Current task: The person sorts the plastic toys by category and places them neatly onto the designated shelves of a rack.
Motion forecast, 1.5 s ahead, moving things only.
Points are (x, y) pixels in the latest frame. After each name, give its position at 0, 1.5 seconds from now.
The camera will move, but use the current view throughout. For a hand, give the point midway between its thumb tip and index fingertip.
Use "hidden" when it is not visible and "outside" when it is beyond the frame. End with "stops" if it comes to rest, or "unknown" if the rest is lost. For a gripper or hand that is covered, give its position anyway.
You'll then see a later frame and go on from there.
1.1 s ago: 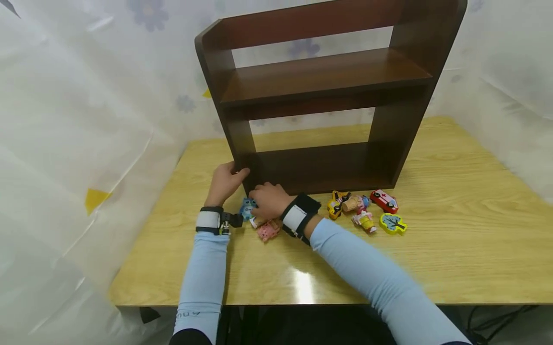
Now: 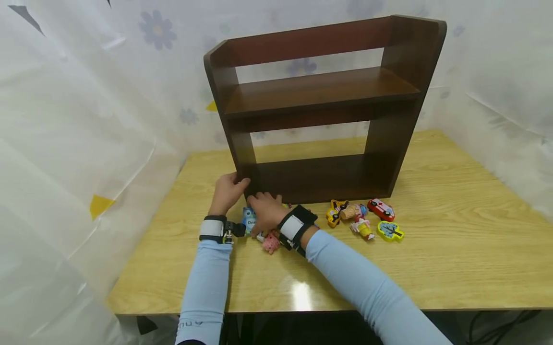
blue owl toy: (249, 219) (259, 189)
right hand: (251, 221) (262, 181)

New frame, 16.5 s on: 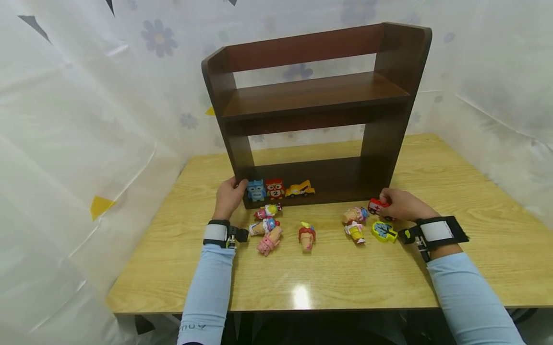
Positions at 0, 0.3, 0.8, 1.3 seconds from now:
red and white toy ambulance: (379, 207) (378, 205) (359, 190) (332, 180)
right hand: (384, 210) (384, 206) (365, 189) (336, 176)

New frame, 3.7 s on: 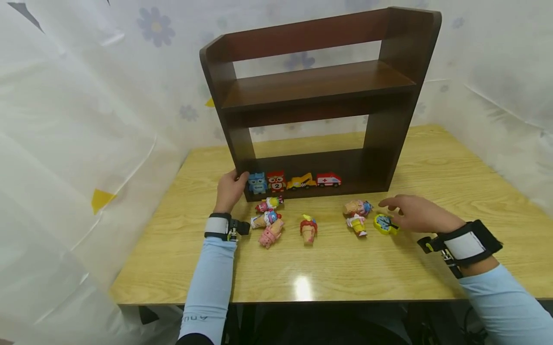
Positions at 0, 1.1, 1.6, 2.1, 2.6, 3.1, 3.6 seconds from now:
yellow-green toy tree: (385, 223) (386, 221) (376, 193) (359, 173) (349, 171) (351, 175) (352, 175)
right hand: (387, 212) (385, 218) (377, 193) (362, 172) (352, 168) (354, 172) (355, 172)

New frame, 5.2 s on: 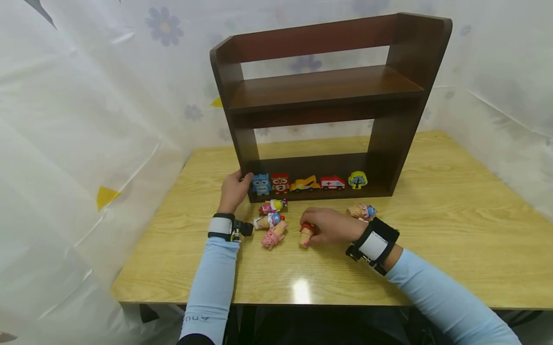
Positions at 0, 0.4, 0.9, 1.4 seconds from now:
red ice-cream cone figure with yellow top: (307, 233) (304, 231) (307, 226) (309, 221)

